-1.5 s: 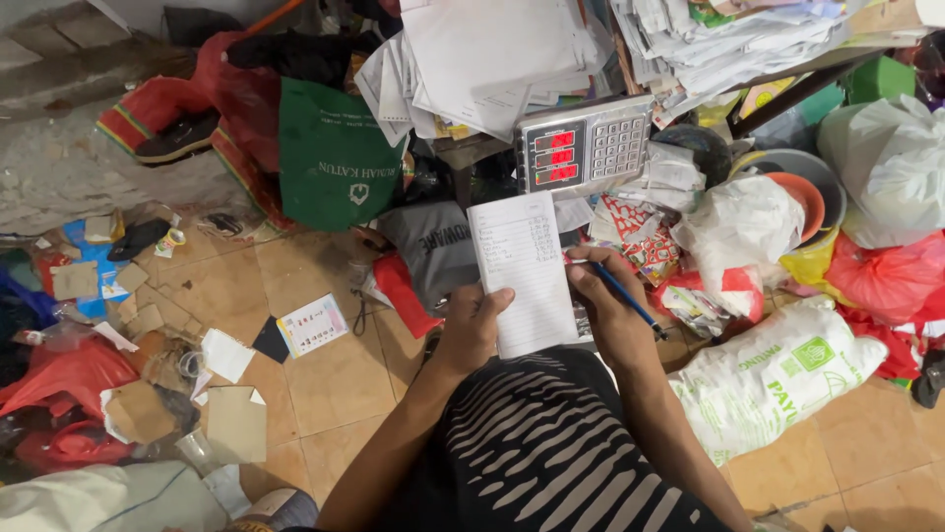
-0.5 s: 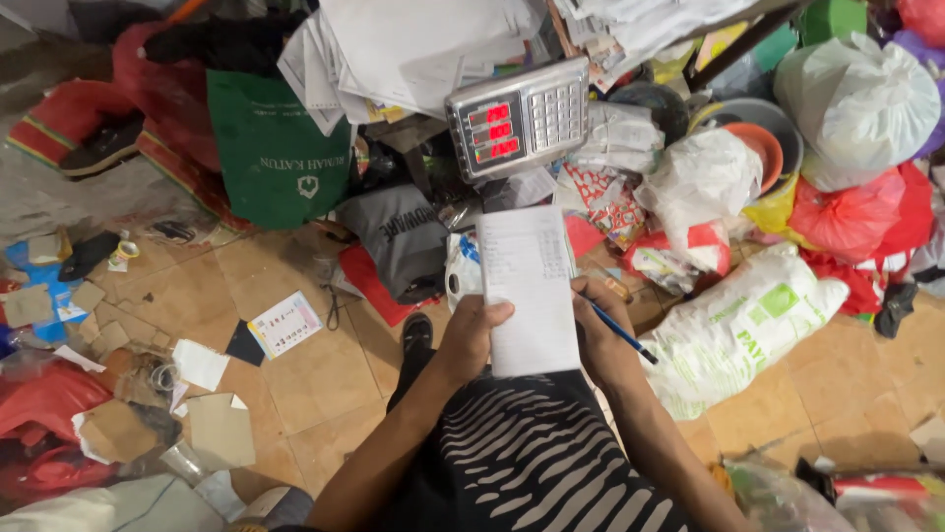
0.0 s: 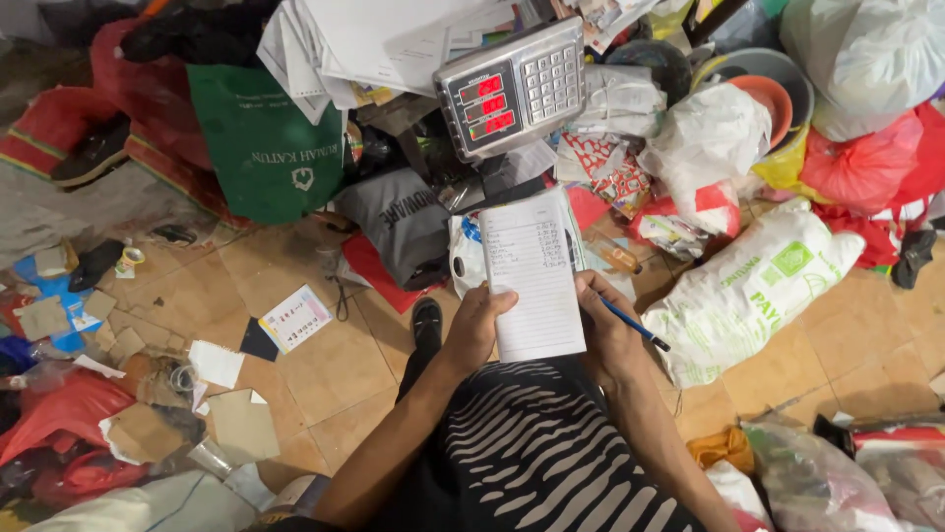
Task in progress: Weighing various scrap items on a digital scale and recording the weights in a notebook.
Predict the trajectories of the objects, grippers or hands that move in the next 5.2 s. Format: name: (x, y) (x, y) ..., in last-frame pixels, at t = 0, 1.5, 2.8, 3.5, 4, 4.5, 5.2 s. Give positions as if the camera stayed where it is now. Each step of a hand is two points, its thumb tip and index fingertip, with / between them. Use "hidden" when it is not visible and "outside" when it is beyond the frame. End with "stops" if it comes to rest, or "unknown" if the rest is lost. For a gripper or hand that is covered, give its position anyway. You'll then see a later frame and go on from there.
small white lined notebook: (533, 276) (521, 268) (547, 278) (533, 285) (487, 284) (482, 290) (507, 294)
blue pencil: (629, 321) (582, 322) (652, 312) (631, 319) (578, 293) (573, 337) (608, 368)
left hand: (509, 296)/(533, 293) (517, 297)/(535, 295) (542, 311)/(552, 295) (522, 313)/(538, 307) (488, 314)/(497, 308) (476, 327)/(482, 325) (497, 340)/(505, 334)
right hand: (579, 285)/(569, 290) (526, 297)/(517, 284) (561, 296)/(574, 283) (545, 308)/(552, 295) (508, 288)/(503, 286) (483, 324)/(485, 315) (513, 336)/(526, 324)

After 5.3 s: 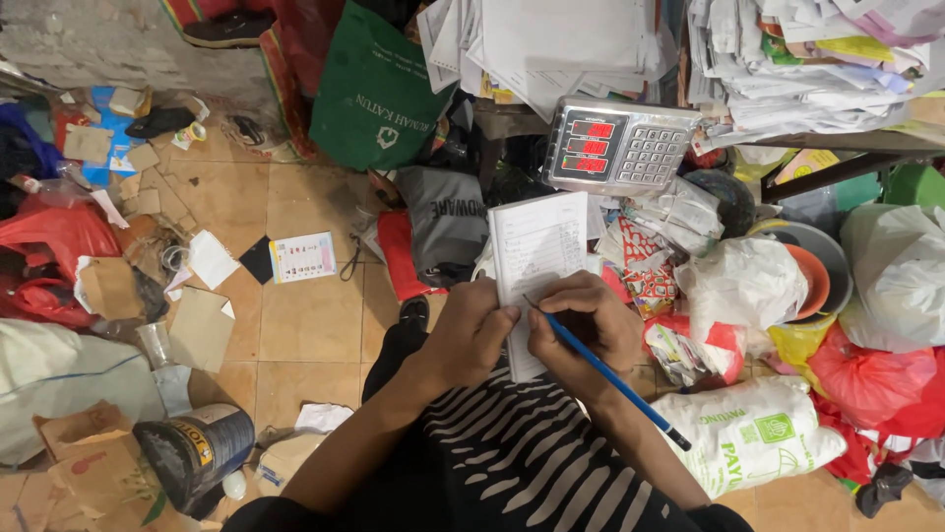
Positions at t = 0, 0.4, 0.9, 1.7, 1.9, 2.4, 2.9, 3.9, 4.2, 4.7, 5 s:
small white lined notebook: (540, 278) (535, 286) (552, 294) (525, 286) (559, 280) (592, 275) (610, 284) (614, 288) (616, 289) (608, 288) (602, 287)
blue pencil: (607, 374) (608, 374) (612, 390) (623, 377) (613, 380) (653, 383) (709, 410) (668, 399) (666, 400) (660, 395) (656, 393)
left hand: (511, 310)/(517, 312) (509, 318)/(506, 327) (524, 324)/(518, 331) (495, 303)/(486, 328) (527, 312)/(519, 321) (555, 310)/(552, 314) (563, 307)/(557, 319) (574, 321)/(577, 323) (574, 326)/(580, 326) (570, 322)/(572, 324) (566, 321)/(565, 322)
right hand: (531, 311)/(551, 302) (529, 315)/(548, 310) (541, 326)/(561, 318) (569, 311)/(587, 304) (546, 318)/(566, 310) (580, 310)/(602, 308) (661, 326)/(684, 330) (594, 324)/(621, 321) (593, 327)/(619, 321) (587, 324)/(614, 319) (582, 322)/(609, 316)

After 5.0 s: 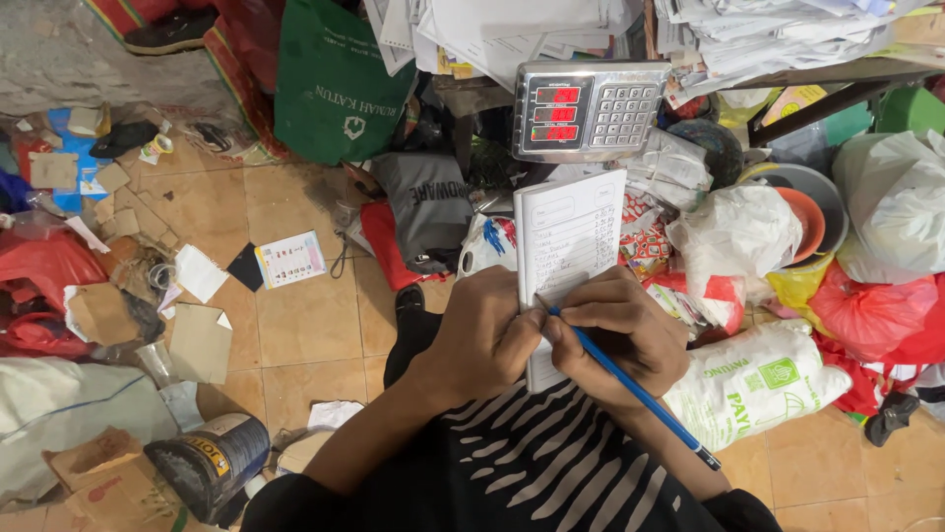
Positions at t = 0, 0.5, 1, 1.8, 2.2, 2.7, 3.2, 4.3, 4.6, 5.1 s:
small white lined notebook: (569, 275) (566, 273) (564, 274) (563, 273) (558, 272) (556, 272) (563, 272) (517, 263) stops
blue pencil: (628, 383) (627, 381) (628, 380) (628, 379) (629, 376) (634, 374) (688, 325) (621, 355) (623, 358) (632, 357)
left hand: (535, 314)/(535, 315) (533, 315)/(531, 318) (532, 314)/(531, 316) (529, 315)/(532, 315) (528, 311)/(530, 311) (530, 311)/(524, 314) (518, 297)/(519, 308) (524, 275)/(524, 261) stops
right hand: (548, 316)/(574, 309) (546, 313)/(571, 307) (548, 315)/(572, 309) (552, 312)/(575, 307) (550, 310)/(572, 304) (556, 308)/(579, 303) (660, 261)/(662, 252) (550, 293)/(571, 286) (551, 290)/(572, 289) (558, 292)/(580, 292)

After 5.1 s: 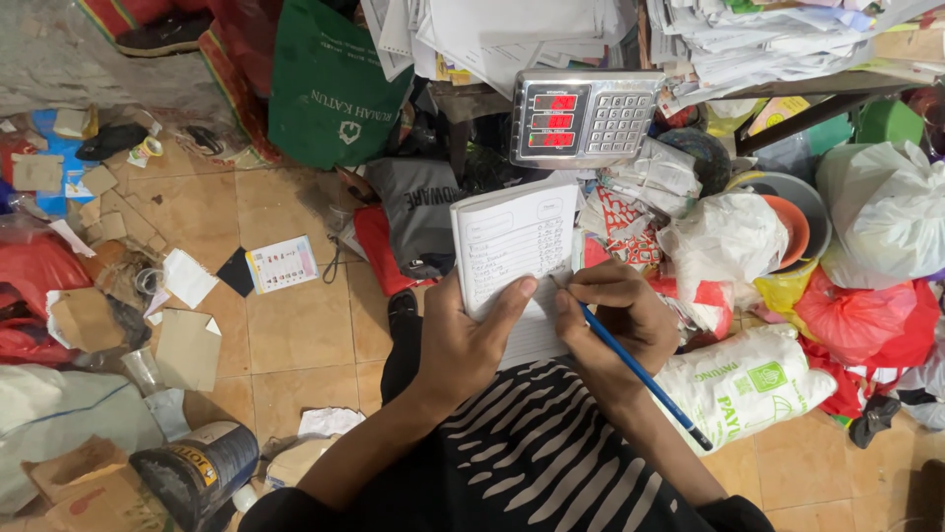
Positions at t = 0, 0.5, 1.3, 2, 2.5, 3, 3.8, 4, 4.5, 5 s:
small white lined notebook: (520, 272) (517, 270) (518, 272) (516, 274) (463, 266) (375, 322) (331, 323) (330, 315) (304, 312) (303, 112)
blue pencil: (631, 362) (636, 362) (643, 360) (644, 361) (639, 269) (491, 311) (498, 282) (507, 276) (348, 236) outside
white plastic bag with colorful cartoon print: (579, 250) (579, 250) (579, 250) (579, 250) (579, 250) (505, 268) (542, 278) (497, 267) (294, 213) outside
left hand: (527, 285)/(526, 270) (527, 283)/(525, 265) (526, 285)/(527, 268) (527, 287)/(527, 273) (472, 275)/(472, 267) (380, 314)/(374, 324) (333, 315)/(328, 322) (330, 308)/(336, 310) (302, 303)/(306, 299) (289, 102)/(313, 94)
right hand: (558, 298)/(579, 298) (562, 299)/(586, 303) (573, 297)/(594, 297) (577, 294)/(593, 298) (612, 246)/(589, 262) (495, 318)/(495, 319) (490, 289)/(496, 302) (488, 283)/(494, 287) (330, 258)/(336, 254) (241, 43)/outside

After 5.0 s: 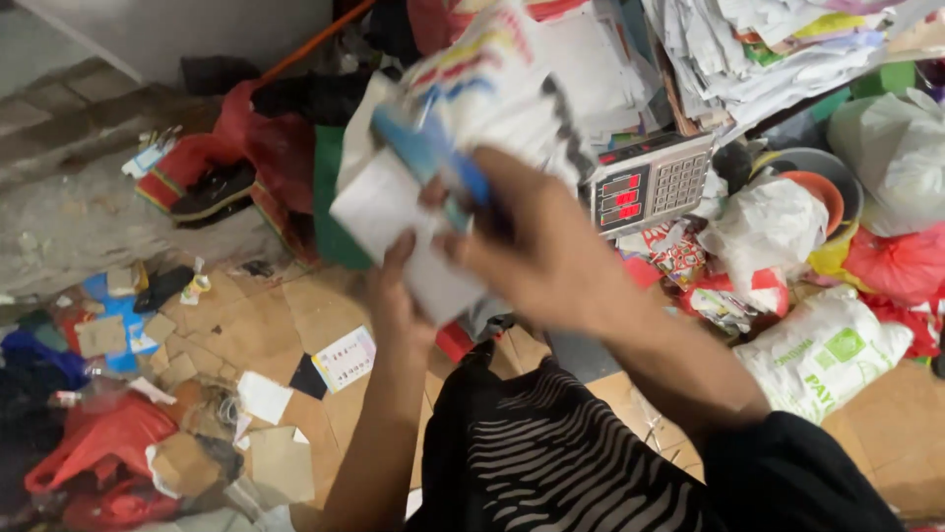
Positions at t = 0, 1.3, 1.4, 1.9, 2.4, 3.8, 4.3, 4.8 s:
small white lined notebook: (413, 239) (493, 285) (493, 285) (507, 308) (489, 312) (623, 335) (627, 350) (593, 347)
blue pencil: (461, 170) (558, 294) (560, 298) (571, 320) (554, 321) (699, 219) (689, 213) (659, 273)
white plastic bag with colorful cartoon print: (480, 103) (565, 105) stops
left hand: (406, 238)/(412, 218) (495, 282)/(501, 272) (495, 286)/(504, 272) (493, 305)/(541, 293) (495, 312)/(519, 283) (641, 328)/(624, 297) (644, 342)/(623, 310) (609, 340)/(597, 307)
right hand: (453, 244)/(443, 200) (534, 314)/(533, 313) (535, 317)/(534, 318) (542, 342)/(541, 342) (527, 342)/(526, 339) (703, 239)/(702, 213) (692, 241)/(686, 221) (670, 293)/(665, 272)

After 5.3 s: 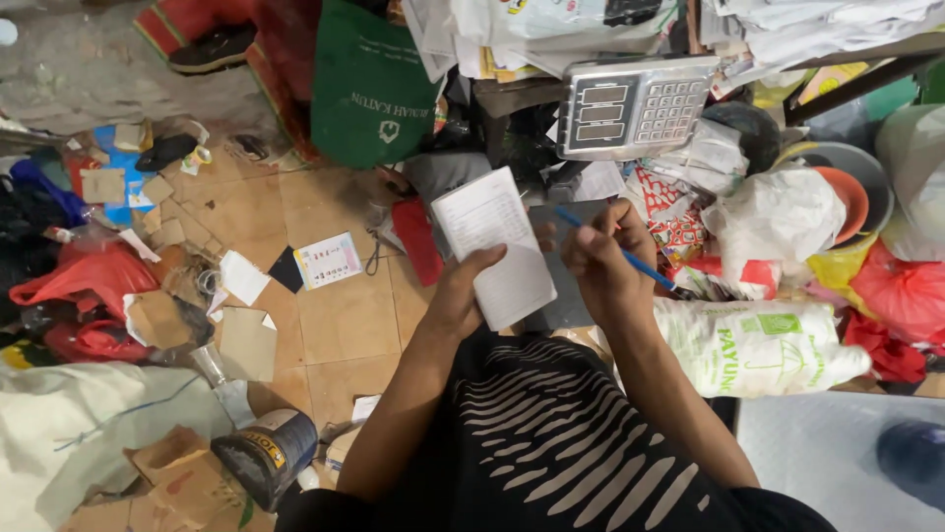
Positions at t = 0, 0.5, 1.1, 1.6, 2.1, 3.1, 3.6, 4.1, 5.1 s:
small white lined notebook: (493, 248) (470, 264) (507, 253) (586, 250) (670, 273) (805, 336) (773, 349) (760, 343) (741, 270)
blue pencil: (620, 253) (557, 285) (513, 255) (589, 268) (668, 290) (796, 339) (767, 348) (755, 344) (734, 284)
large blue water jug: (914, 464) (914, 464) (914, 464) (914, 464) (914, 464) (914, 464) (868, 416) (872, 407) (883, 379)
left hand: (501, 248)/(524, 216) (459, 243)/(504, 225) (515, 250)/(533, 224) (605, 257)/(616, 238) (690, 281)/(701, 261) (820, 345)/(819, 351) (780, 357)/(774, 365) (767, 350)/(757, 362) (757, 274)/(757, 270)
right hand: (591, 234)/(602, 238) (513, 267)/(518, 252) (519, 293)/(531, 303) (595, 305)/(599, 301) (693, 327)/(692, 328) (825, 404)/(821, 404) (869, 446)/(885, 454) unknown

